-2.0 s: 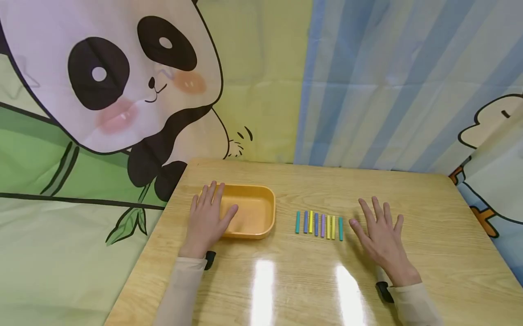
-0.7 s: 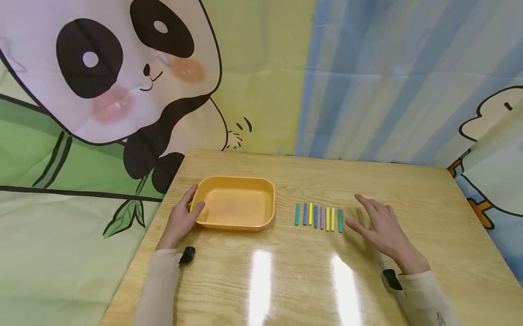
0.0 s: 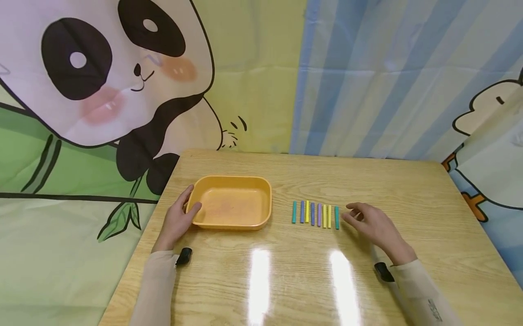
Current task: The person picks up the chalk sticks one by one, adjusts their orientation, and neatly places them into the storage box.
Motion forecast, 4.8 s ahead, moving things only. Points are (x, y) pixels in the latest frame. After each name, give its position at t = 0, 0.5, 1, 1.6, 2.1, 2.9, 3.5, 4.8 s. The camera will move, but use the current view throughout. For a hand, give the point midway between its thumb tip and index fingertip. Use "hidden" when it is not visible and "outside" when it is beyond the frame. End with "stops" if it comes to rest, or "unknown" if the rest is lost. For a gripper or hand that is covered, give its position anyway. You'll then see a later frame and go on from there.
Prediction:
teal chalk stick: (337, 217) (337, 217) (337, 217) (338, 218) (339, 219) (326, 209) (307, 203) (242, 194)
right hand: (343, 212) (340, 211) (337, 214) (336, 216) (336, 217) (323, 205) (303, 199) (241, 188)

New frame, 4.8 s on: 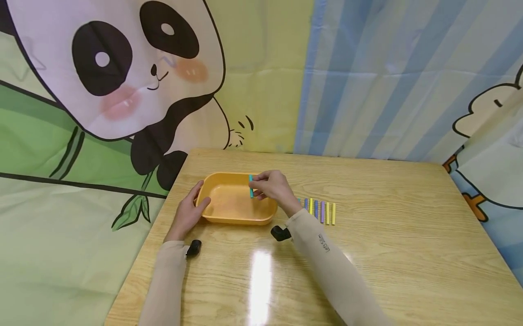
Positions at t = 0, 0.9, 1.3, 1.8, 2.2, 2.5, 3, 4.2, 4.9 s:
teal chalk stick: (251, 187) (220, 197) (226, 199) (218, 203) stops
right hand: (248, 184) (218, 198) (223, 200) (224, 200) (225, 198) (227, 193) (230, 184) (271, 180) (312, 191)

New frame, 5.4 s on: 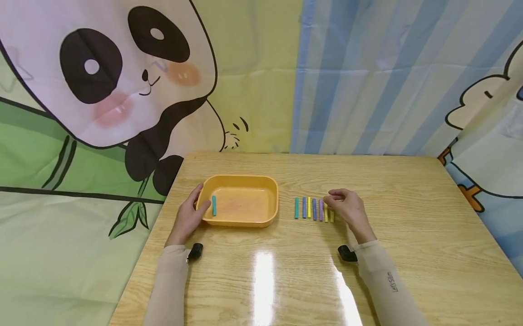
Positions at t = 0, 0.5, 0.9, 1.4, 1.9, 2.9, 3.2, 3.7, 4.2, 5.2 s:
yellow chalk stick: (332, 215) (332, 215) (332, 215) (332, 212) (332, 212) (330, 207) (324, 205) (313, 201) (297, 198) (268, 195)
right hand: (325, 197) (330, 203) (330, 207) (330, 208) (329, 208) (328, 203) (322, 200) (312, 196) (294, 194) (265, 191)

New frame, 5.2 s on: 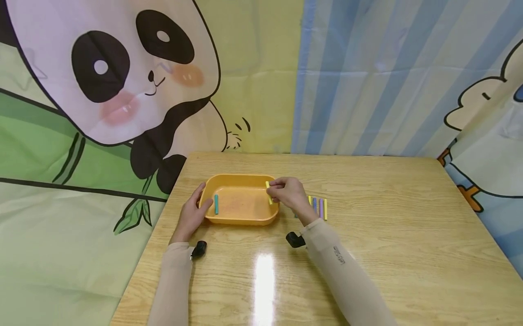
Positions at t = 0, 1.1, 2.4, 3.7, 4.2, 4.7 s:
yellow chalk stick: (269, 193) (244, 194) (230, 204) (220, 208) stops
right hand: (266, 190) (240, 192) (227, 205) (231, 196) (234, 190) (242, 184)

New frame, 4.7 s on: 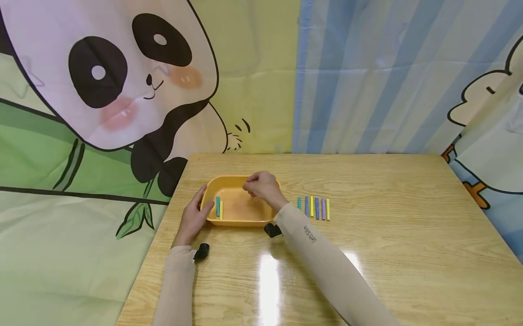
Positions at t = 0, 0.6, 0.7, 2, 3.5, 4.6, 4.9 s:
right hand: (242, 185) (256, 180) (259, 180) (306, 188) (327, 204) (327, 202) (325, 200)

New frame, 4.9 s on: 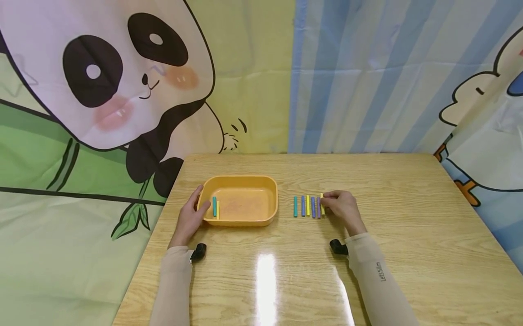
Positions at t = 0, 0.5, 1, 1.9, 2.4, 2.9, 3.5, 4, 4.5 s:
yellow chalk stick: (322, 204) (314, 200) (300, 194) (268, 189) (257, 190) (246, 193) (233, 198) (228, 204) (226, 208)
right hand: (320, 199) (312, 195) (298, 188) (266, 184) (253, 185) (243, 188) (231, 195) (226, 202) (224, 204)

